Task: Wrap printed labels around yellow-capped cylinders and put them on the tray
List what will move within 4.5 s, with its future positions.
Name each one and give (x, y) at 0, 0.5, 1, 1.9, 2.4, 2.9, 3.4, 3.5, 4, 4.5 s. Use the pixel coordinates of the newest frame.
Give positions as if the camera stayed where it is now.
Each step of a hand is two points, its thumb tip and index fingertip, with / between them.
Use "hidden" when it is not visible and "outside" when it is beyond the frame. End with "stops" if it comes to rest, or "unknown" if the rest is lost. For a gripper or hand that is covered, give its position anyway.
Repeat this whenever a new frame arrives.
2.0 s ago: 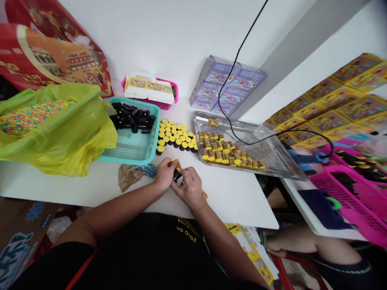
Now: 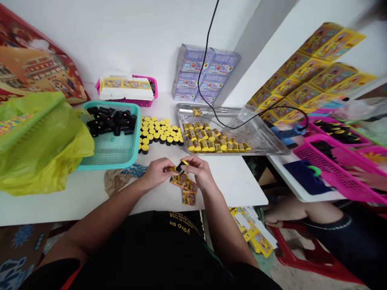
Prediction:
black cylinder with yellow cap: (181, 166) (179, 165) (176, 164) (175, 171) (175, 172) (174, 175) (175, 175) (178, 173) (170, 169) (171, 169)
printed yellow-brown label: (172, 169) (171, 168) (173, 166) (171, 173) (172, 174) (170, 177) (172, 175) (174, 171) (170, 164) (171, 167)
left hand: (178, 173)/(176, 171) (177, 173)/(175, 169) (177, 168)/(173, 167) (178, 173)/(172, 172) (177, 168)/(173, 172) (177, 169)/(170, 174) (176, 166)/(174, 170) (175, 162)/(176, 170) (170, 159)/(172, 162) (172, 161)/(173, 167)
right hand: (181, 166)/(183, 162) (177, 165)/(182, 162) (176, 164)/(179, 164) (176, 176)/(176, 172) (174, 175)/(176, 170) (175, 178)/(175, 173) (174, 178)/(173, 171) (175, 176)/(175, 168) (171, 173)/(170, 164) (173, 173)/(169, 167)

